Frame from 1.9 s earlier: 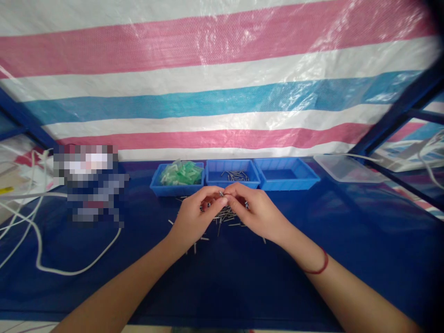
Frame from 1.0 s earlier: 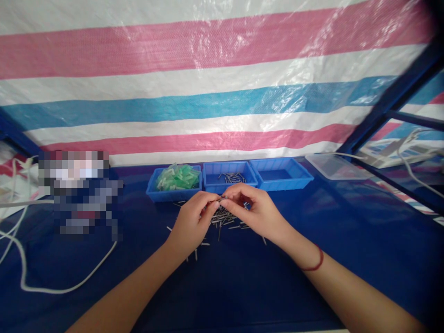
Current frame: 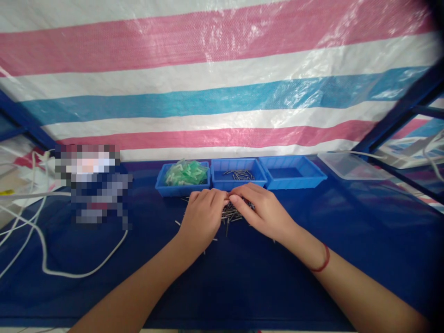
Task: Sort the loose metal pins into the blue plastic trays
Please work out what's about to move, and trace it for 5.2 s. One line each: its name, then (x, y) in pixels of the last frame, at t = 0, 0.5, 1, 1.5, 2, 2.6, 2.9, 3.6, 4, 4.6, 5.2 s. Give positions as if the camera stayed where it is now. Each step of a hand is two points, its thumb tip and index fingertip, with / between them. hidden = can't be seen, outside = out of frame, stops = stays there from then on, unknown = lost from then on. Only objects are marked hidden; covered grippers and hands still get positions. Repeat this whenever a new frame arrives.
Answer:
silver metal pin: (228, 196) (228, 194) (229, 194) (233, 174) hidden hidden hidden hidden hidden hidden hidden
silver metal pin: hidden hidden hidden hidden hidden (226, 198) (228, 199) (230, 195) (229, 176) hidden hidden
left hand: (227, 202)/(227, 204) (226, 197)/(227, 197) (223, 196)/(226, 193) (220, 194)/(222, 182) (235, 220)/(234, 220) (224, 202)/(224, 204) (228, 202)/(227, 199) (224, 198)/(226, 199) (228, 204)/(226, 187) (229, 213)/(230, 202) (233, 216)/(235, 204)
right hand: (232, 200)/(228, 204) (229, 200)/(227, 206) (230, 198)/(232, 201) (233, 182)/(232, 183) (242, 186)/(238, 187) (231, 205)/(230, 209) (230, 204)/(226, 206) (233, 201)/(235, 202) (233, 179)/(234, 174) (260, 212)/(263, 211) (248, 207)/(246, 212)

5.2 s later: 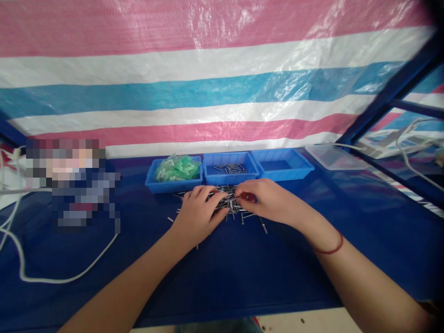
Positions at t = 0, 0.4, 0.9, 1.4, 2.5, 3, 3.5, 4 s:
silver metal pin: hidden (225, 195) (224, 192) (229, 170) hidden hidden hidden hidden
left hand: (226, 209)/(227, 198) (225, 201)/(226, 200) (221, 196)/(220, 197) (215, 196)/(217, 188) (222, 214)/(222, 217) (220, 215)/(219, 218) (218, 214)/(219, 215) (220, 196)/(221, 197)
right hand: (241, 201)/(238, 205) (229, 197)/(231, 200) (231, 195)/(228, 197) (233, 173)/(233, 170) (233, 193)/(233, 199) (230, 197)/(231, 203) (229, 198)/(231, 204) (225, 206)/(223, 206)

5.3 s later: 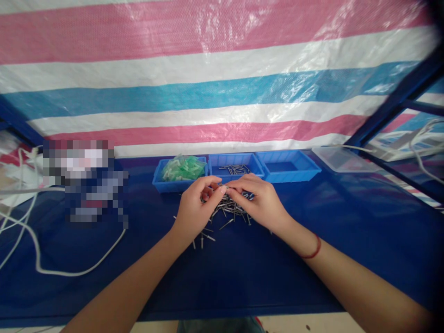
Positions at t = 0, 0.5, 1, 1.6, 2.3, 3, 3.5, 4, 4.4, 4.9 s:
silver metal pin: (226, 187) (238, 169) hidden hidden hidden hidden hidden hidden hidden hidden
silver metal pin: hidden hidden hidden hidden (226, 193) (226, 189) (226, 190) (223, 187) (234, 169) hidden
left hand: (222, 190)/(221, 183) (220, 199)/(226, 198) (225, 214)/(228, 213) (227, 216)/(228, 215) (225, 191)/(227, 194) (223, 190)/(225, 187) (221, 187)/(221, 197) (219, 187)/(222, 191) (221, 202)/(227, 202) (218, 210)/(217, 210)
right hand: (230, 189)/(225, 188) (240, 171)/(240, 174) (240, 182)/(236, 185) (237, 186)/(234, 192) (224, 203)/(223, 207) (228, 194)/(228, 196) (232, 194)/(234, 200) (228, 190)/(227, 192) (238, 172)/(236, 169) (243, 179)/(239, 181)

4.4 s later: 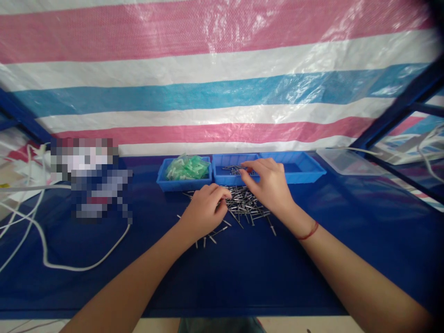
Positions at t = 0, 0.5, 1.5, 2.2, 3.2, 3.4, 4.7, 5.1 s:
silver metal pin: hidden hidden hidden hidden hidden hidden (230, 189) (231, 180)
left hand: (225, 201)/(231, 201) (221, 209)/(220, 209) (228, 194)/(230, 195) (229, 193)/(228, 178) (223, 205)/(220, 207) (224, 205)/(219, 206) (224, 190)/(226, 191) (223, 191)/(226, 184)
right hand: (242, 172)/(241, 168) (248, 179)/(243, 180) (232, 196)/(232, 202) (231, 195)/(230, 197) (245, 176)/(241, 175) (243, 181)/(239, 180) (232, 192)/(234, 196) (235, 179)/(240, 185)

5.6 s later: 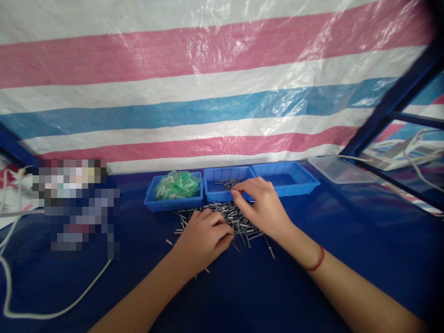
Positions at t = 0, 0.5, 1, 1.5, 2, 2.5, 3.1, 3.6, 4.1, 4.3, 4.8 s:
silver metal pin: hidden hidden hidden hidden hidden hidden hidden hidden hidden (233, 230) (226, 217)
left hand: (232, 236)/(232, 238) (230, 233)/(231, 234) (218, 221)/(218, 225) (217, 212)/(218, 212) (216, 210)/(218, 214) (228, 227)/(232, 226) (238, 230)/(234, 229) (234, 228)/(232, 223) (229, 229)/(226, 230) (226, 227)/(224, 230) (222, 219)/(223, 223)
right hand: (235, 193)/(232, 195) (232, 202)/(228, 207) (228, 214)/(228, 218) (225, 215)/(221, 220) (223, 213)/(228, 217) (230, 188)/(232, 183) (237, 195)/(235, 199) (231, 206)/(232, 213) (232, 210)/(233, 216) (234, 212)/(235, 219) (231, 220)/(231, 228)

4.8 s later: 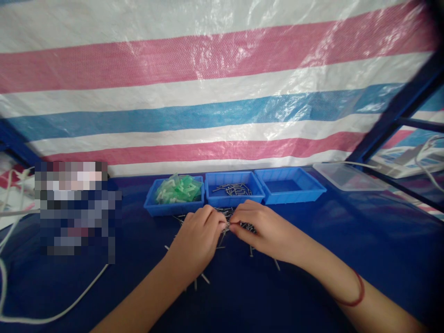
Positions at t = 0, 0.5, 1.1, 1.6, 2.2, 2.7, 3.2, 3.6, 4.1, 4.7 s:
silver metal pin: (228, 223) (228, 217) (225, 203) hidden hidden hidden hidden hidden hidden hidden
silver metal pin: (219, 247) (219, 247) (219, 247) (235, 261) (227, 214) (226, 213) (219, 209) hidden hidden hidden
silver metal pin: hidden hidden hidden hidden hidden hidden hidden hidden (246, 245) (225, 211)
left hand: (223, 226)/(225, 229) (222, 220)/(224, 221) (217, 216)/(220, 209) (233, 260)/(232, 257) (223, 216)/(224, 222) (226, 220)/(227, 218) (221, 217)/(218, 204) (244, 248)/(252, 243) (241, 245)/(246, 244) (225, 220)/(225, 213)
right hand: (232, 227)/(233, 236) (231, 223)/(229, 228) (228, 202)/(235, 208) (240, 198)/(239, 200) (230, 217)/(228, 217) (232, 214)/(224, 213) (231, 211)/(224, 209) (240, 191)/(241, 195) (241, 201)/(240, 208) (228, 215)/(224, 216)

